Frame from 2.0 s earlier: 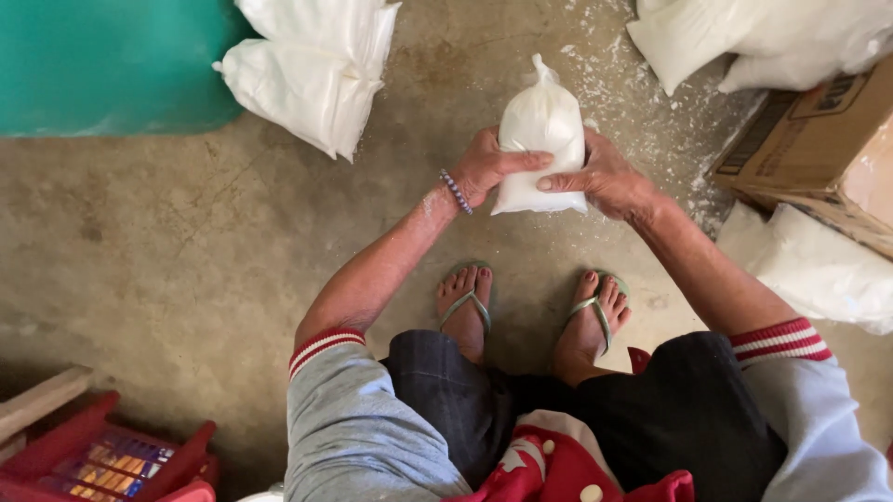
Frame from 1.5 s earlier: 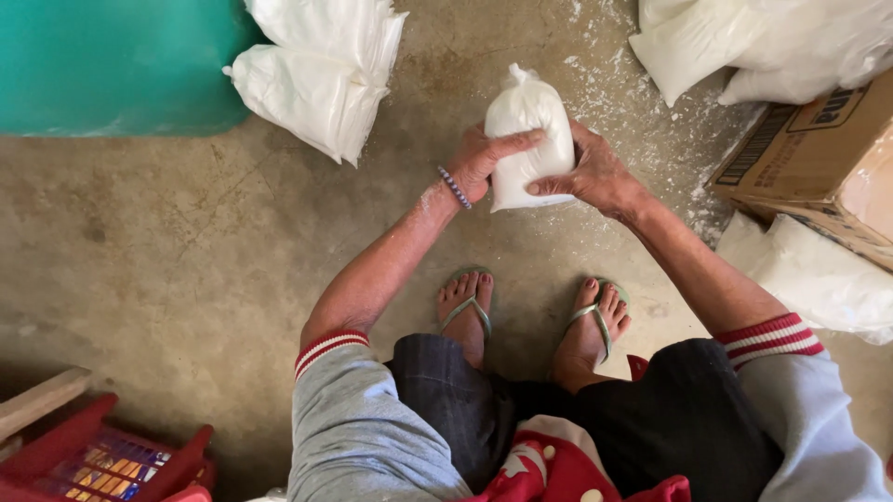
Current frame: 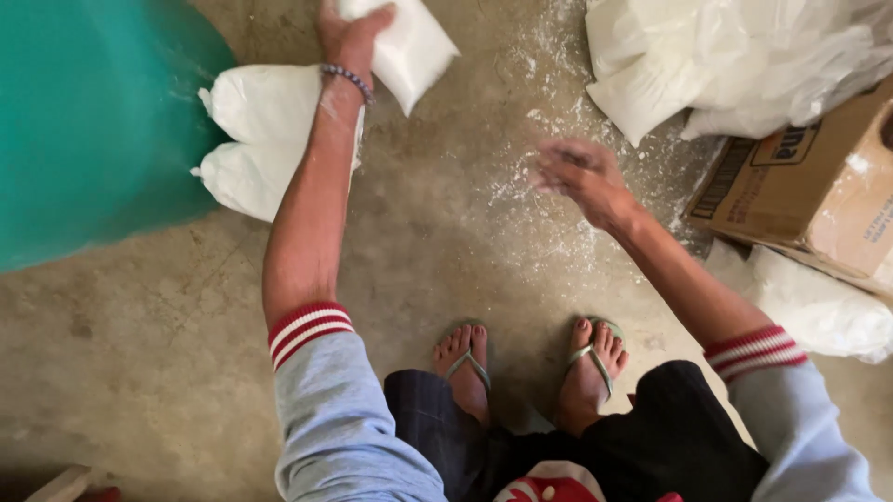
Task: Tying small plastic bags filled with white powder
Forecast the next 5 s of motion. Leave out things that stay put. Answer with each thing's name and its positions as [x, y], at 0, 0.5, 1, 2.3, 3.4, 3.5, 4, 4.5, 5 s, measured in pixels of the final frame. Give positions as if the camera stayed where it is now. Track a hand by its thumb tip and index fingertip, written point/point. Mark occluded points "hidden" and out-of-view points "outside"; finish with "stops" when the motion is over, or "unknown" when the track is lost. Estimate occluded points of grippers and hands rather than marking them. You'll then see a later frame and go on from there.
small plastic bag of white powder: [400, 42] [326, 26] [296, 32] [306, 32] stops
small plastic bag of white powder: [820, 307] [820, 307] [820, 307] [804, 305] [651, 250] [651, 255] [635, 247] [612, 215] [583, 193]
left hand: [398, 12]/outside [288, 30]/[284, 19] [356, 23]/[327, 4] [424, 63]/[438, 37] [654, 279]/[692, 225] [649, 269]/[676, 244] [644, 242]/[637, 233] [632, 202]/[642, 186] [591, 203]/[606, 170]
right hand: [549, 159]/[540, 148] [617, 201]/[609, 196] [635, 229]/[631, 224] [845, 306]/[874, 326] [672, 265]/[676, 265] [660, 267]/[680, 255] [693, 257]/[697, 241] [649, 204]/[639, 195] [624, 184]/[616, 190]

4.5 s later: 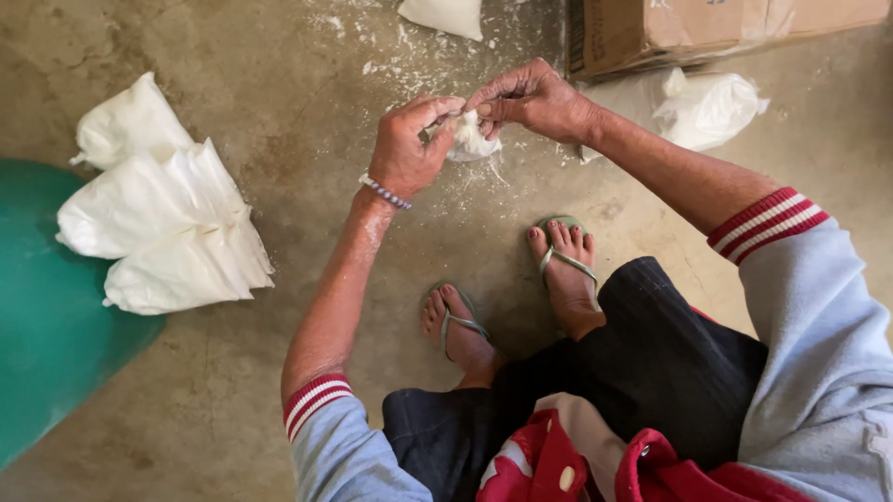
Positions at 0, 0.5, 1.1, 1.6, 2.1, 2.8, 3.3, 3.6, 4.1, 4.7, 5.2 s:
small plastic bag of white powder: [472, 138] [434, 133] [434, 132] [436, 118] [425, 133] [428, 121] [431, 123] [425, 117] [424, 128] [432, 122] [430, 112]
left hand: [458, 124]/[461, 101] [447, 138]/[433, 101] [418, 114]/[413, 96] [428, 114]/[417, 90] [436, 104]/[427, 109] [439, 89]/[424, 78] [428, 84]/[420, 75] [418, 88]/[411, 94] [417, 98]/[410, 96] [430, 96]/[422, 95] [418, 88]/[416, 85]
right hand: [480, 114]/[468, 110] [440, 111]/[436, 121] [438, 96]/[430, 94] [423, 85]/[416, 83] [421, 89]/[413, 89] [421, 86]/[416, 88] [423, 72]/[417, 83] [420, 73]/[414, 67] [424, 76]/[424, 75] [439, 81]/[443, 80] [431, 71]/[439, 64]

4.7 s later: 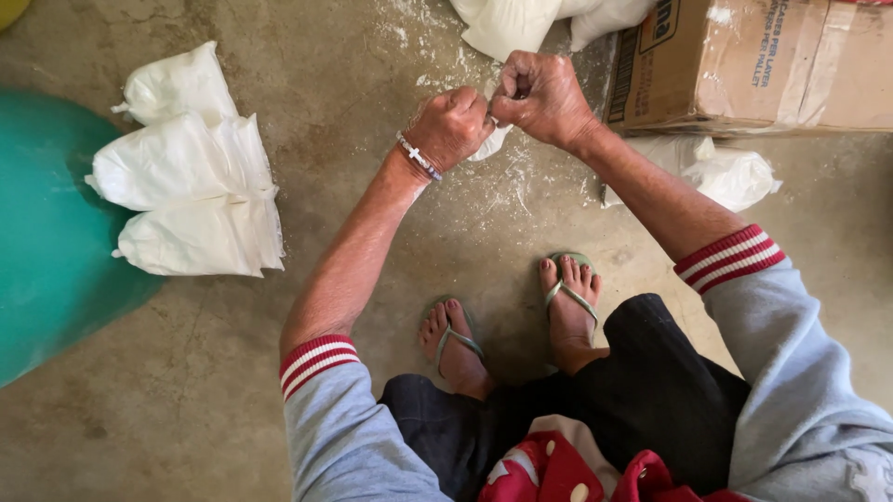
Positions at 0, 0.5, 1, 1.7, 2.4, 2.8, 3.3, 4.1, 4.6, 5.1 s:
small plastic bag of white powder: [490, 137] [489, 127] [487, 134] [473, 117] [476, 122] [471, 109] [470, 103] [454, 93] [454, 97] [437, 105]
left hand: [487, 113]/[481, 111] [479, 104]/[477, 100] [484, 113]/[475, 107] [456, 81]/[465, 87] [468, 107]/[463, 107] [453, 92]/[454, 97] [469, 90]/[454, 81] [433, 74]/[446, 75] [448, 87]/[455, 87] [411, 69]/[424, 66]
right hand: [505, 101]/[510, 99] [499, 90]/[510, 85] [503, 101]/[508, 94] [481, 121]/[474, 79] [446, 111]/[462, 104] [467, 50]/[495, 86] [452, 56]/[511, 76] [427, 122]/[437, 83] [444, 85]/[415, 62] [433, 78]/[421, 70]

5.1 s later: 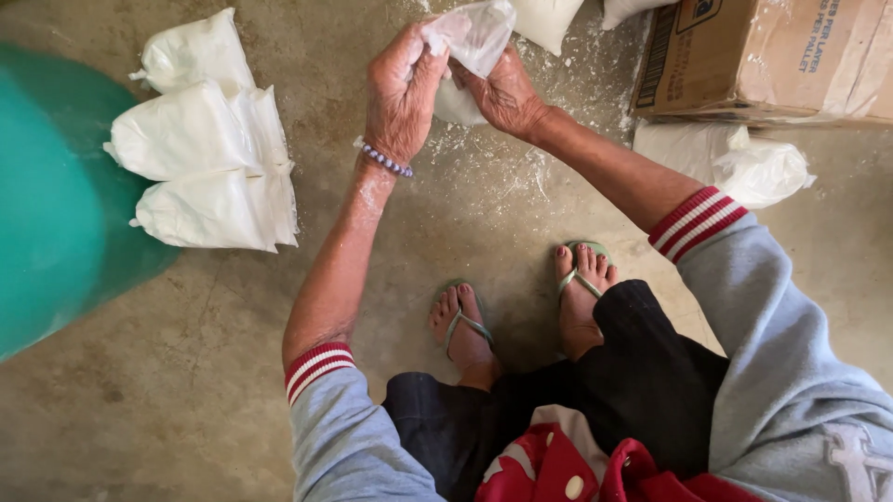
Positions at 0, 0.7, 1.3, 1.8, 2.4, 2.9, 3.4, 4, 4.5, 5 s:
small plastic bag of white powder: [460, 86] [466, 98] [467, 94] [476, 92] [443, 102] [456, 127] [419, 59] [432, 190] [448, 110] [457, 105]
left hand: [437, 47]/[451, 44] [468, 53]/[466, 59] [469, 104]/[446, 95] [485, 88]/[468, 111] [495, 116]/[494, 77] [434, 121]/[427, 143] [455, 151]/[458, 177] [432, 135]/[442, 141] [449, 96]/[450, 86] [450, 85]/[456, 78]
right hand: [457, 58]/[445, 50] [436, 120]/[442, 93] [443, 105]/[452, 103] [442, 106]/[455, 114] [432, 107]/[435, 101] [444, 130]/[436, 117] [428, 84]/[411, 89] [448, 179]/[430, 168] [463, 90]/[461, 90] [462, 97]/[453, 86]

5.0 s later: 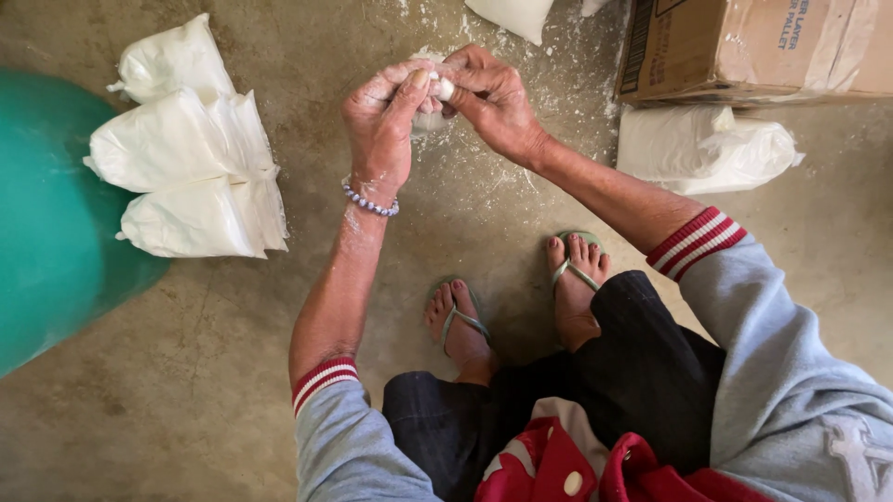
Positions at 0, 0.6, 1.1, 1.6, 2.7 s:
small plastic bag of white powder: [433, 98] [445, 112] stops
left hand: [423, 77]/[430, 69] [451, 103]/[449, 94] [439, 102]/[428, 102] [439, 102]/[430, 89] [431, 99]/[429, 98]
right hand: [438, 89]/[429, 78] [451, 98]/[438, 106] [442, 96]/[438, 101] stops

